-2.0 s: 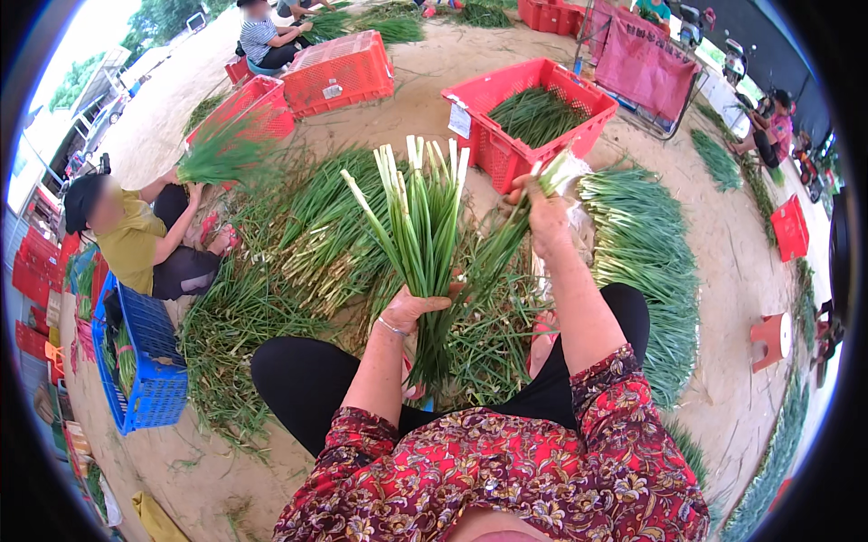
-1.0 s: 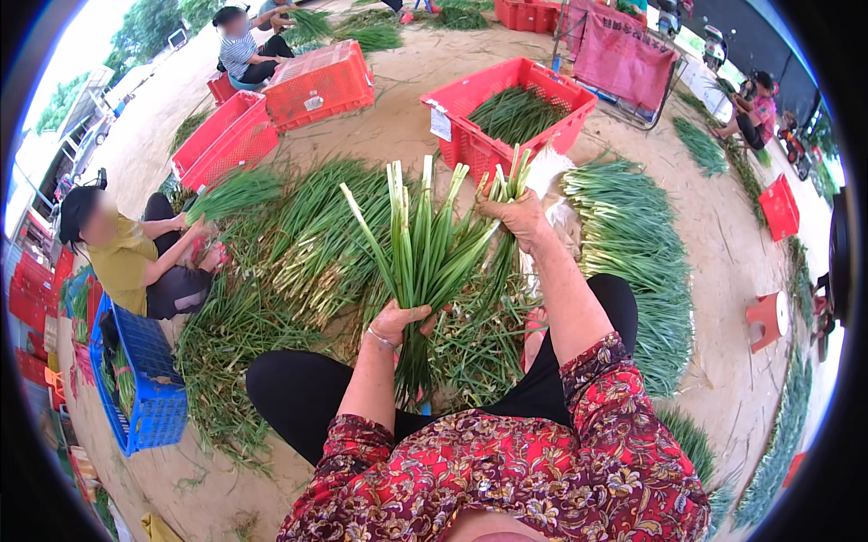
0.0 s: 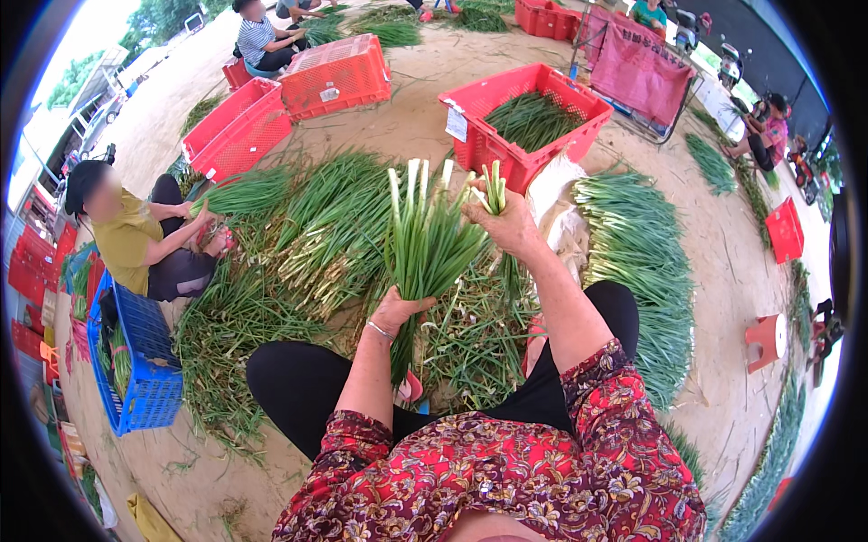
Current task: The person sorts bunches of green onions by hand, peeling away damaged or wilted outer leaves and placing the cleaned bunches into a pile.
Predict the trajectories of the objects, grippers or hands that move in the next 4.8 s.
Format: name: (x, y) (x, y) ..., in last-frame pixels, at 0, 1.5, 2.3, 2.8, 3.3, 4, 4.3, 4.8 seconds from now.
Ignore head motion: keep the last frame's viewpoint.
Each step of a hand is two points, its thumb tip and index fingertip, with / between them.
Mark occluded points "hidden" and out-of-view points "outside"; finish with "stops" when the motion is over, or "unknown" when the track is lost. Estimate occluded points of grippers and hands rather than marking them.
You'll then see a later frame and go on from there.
bunch of green onions: (423, 257) (423, 255) (451, 256) (461, 268) (436, 249) (421, 217) (473, 232) (499, 238)
left hand: (435, 301)/(431, 290) (441, 297)/(437, 284) (460, 304)/(456, 294) (457, 306)/(451, 291) (426, 293)/(416, 264) (409, 272)/(399, 226) (439, 278)/(439, 231) (467, 291)/(475, 251)
right hand: (467, 211)/(472, 198) (473, 228)/(474, 224) (467, 232)/(472, 230) (474, 234)/(471, 222) (537, 169)/(532, 176) (458, 228)/(463, 212) (488, 202)/(487, 194) (514, 205)/(505, 202)

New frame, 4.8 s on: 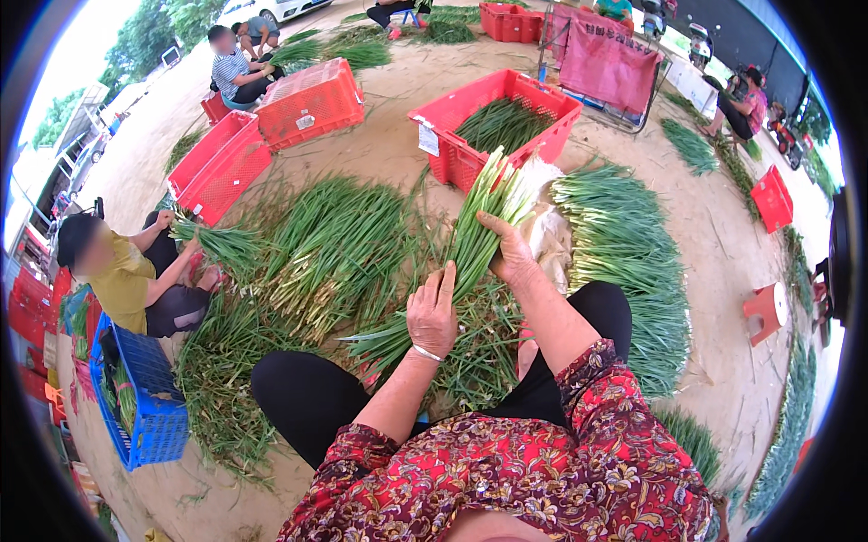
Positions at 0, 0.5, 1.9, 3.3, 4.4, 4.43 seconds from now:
bunch of green onions: (471, 247) (477, 262) (435, 287) (421, 284) (429, 290) (428, 289)
left hand: (447, 302)/(449, 262) (454, 300)/(439, 258) (430, 303)/(451, 294) (441, 307)/(439, 293) (446, 328)/(446, 309) (445, 325)/(444, 307)
right hand: (481, 213)/(473, 211) (484, 217)/(476, 213) (452, 237)/(452, 238) (442, 257)/(449, 255) (470, 245)/(471, 241) (468, 246)/(469, 242)

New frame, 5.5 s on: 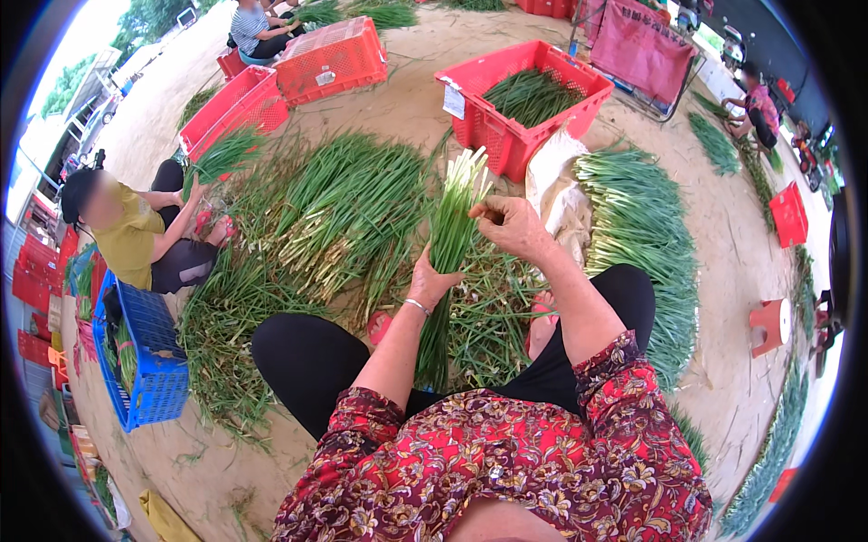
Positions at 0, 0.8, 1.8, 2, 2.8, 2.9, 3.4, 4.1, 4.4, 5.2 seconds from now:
bunch of green onions: (449, 247) (452, 244) (442, 240) (425, 235) (477, 244) (474, 245) (482, 249) (487, 257) (487, 260) (507, 251)
left hand: (466, 272)/(452, 245) (471, 271)/(462, 238) (464, 261)/(447, 231) (452, 258)/(441, 229) (485, 277)/(460, 234) (480, 273)/(465, 236) (479, 262)/(466, 238) (456, 251)/(457, 239) (423, 242)/(430, 233) (405, 241)/(421, 237)
right hand: (483, 223)/(479, 216) (473, 238)/(477, 236) (475, 246)/(476, 244) (502, 254)/(493, 244) (500, 181)/(497, 176) (501, 181)/(498, 176) (478, 191)/(484, 181) (490, 191)/(491, 181) (486, 195)/(484, 187) (496, 192)/(496, 187)

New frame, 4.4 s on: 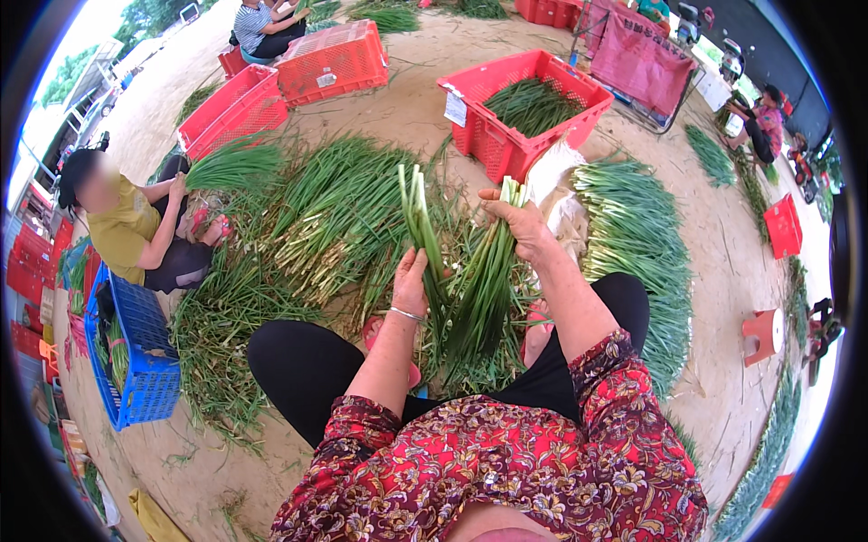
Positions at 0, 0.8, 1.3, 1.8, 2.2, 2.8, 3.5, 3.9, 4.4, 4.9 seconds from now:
bunch of green onions: (486, 268) (506, 259) (512, 265) (496, 268) (499, 266) (486, 263) (495, 277) (485, 280) (485, 280) (505, 276)
left hand: (422, 249)/(429, 240) (404, 247)/(420, 244) (406, 239)/(406, 226) (437, 240)/(435, 230) (449, 244)/(450, 236) (452, 251)/(454, 251) (486, 282)/(480, 271) (475, 277)/(472, 269) (470, 284)/(459, 243) (463, 263)/(462, 258)
right hand: (487, 204)/(485, 196) (497, 201)/(497, 197) (468, 231)/(471, 198) (477, 207)/(482, 192) (479, 207)/(488, 202) (492, 202)/(490, 191) (496, 211)/(497, 215) (490, 210)/(491, 214) (491, 210)/(494, 207) (504, 208)/(509, 204)

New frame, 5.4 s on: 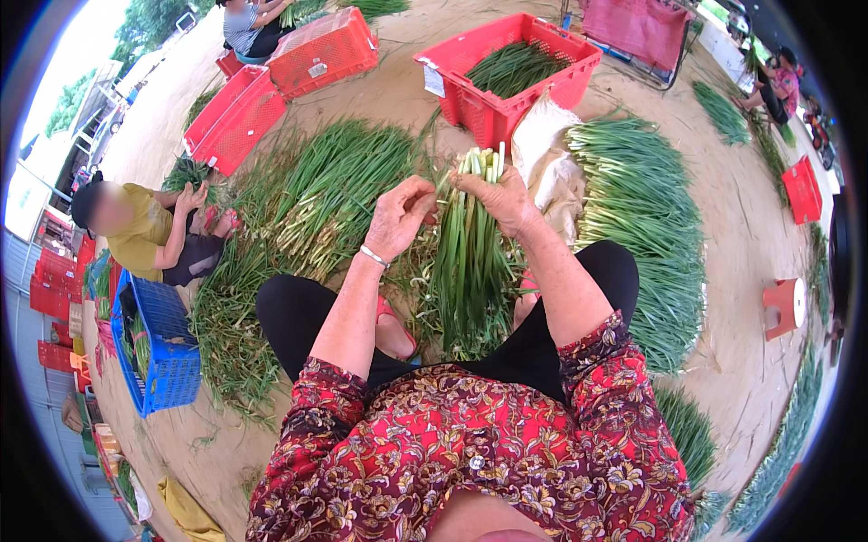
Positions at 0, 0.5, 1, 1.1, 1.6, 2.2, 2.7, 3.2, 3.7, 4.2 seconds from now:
bunch of green onions: (472, 244) (468, 239) (494, 204) (504, 202) (493, 222) (487, 231) (468, 239) (501, 200) (497, 182) (487, 175)
left hand: (430, 195)/(431, 198) (447, 194)/(442, 188) (410, 253)/(414, 250) (379, 241)/(386, 234) (481, 190)/(486, 183) (470, 198)/(472, 194) (426, 156)/(425, 152) (371, 236)/(379, 208) (450, 308)/(457, 308) (443, 311)/(456, 294)
right hand: (456, 179)/(457, 171) (459, 177)/(457, 170) (541, 128)/(546, 125) (553, 126)/(557, 122) (503, 143)/(509, 137) (487, 153)/(491, 149) (473, 164)/(476, 162) (549, 119)/(552, 115) (570, 107)/(577, 105) (582, 111)/(585, 111)

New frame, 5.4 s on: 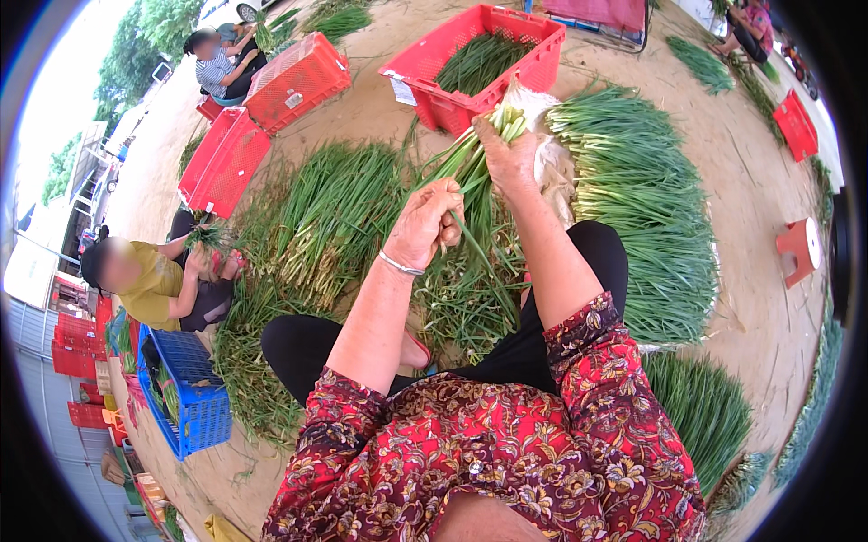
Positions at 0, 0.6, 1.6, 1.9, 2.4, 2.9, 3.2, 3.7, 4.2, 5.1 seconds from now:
bunch of green onions: (464, 176) (442, 179) (427, 172) (426, 174) (449, 155) (336, 251) (287, 231) (312, 226) (312, 221) (362, 211)
left hand: (460, 199)/(454, 203) (437, 302)/(434, 288) (466, 298)/(480, 288) (420, 268)/(430, 238) (451, 300)/(489, 273) (323, 274)/(367, 236) (307, 246)/(315, 217) (352, 259)/(356, 217) (367, 276)/(373, 224) (406, 296)/(415, 267)
right hand: (482, 119)/(490, 118) (537, 101)/(545, 101) (554, 96)/(553, 98) (559, 97)/(557, 98) (492, 102)/(502, 97) (401, 344)/(362, 330) (432, 266)/(408, 204) (424, 256)/(414, 251) (394, 317)/(390, 279) (404, 334)/(414, 312)

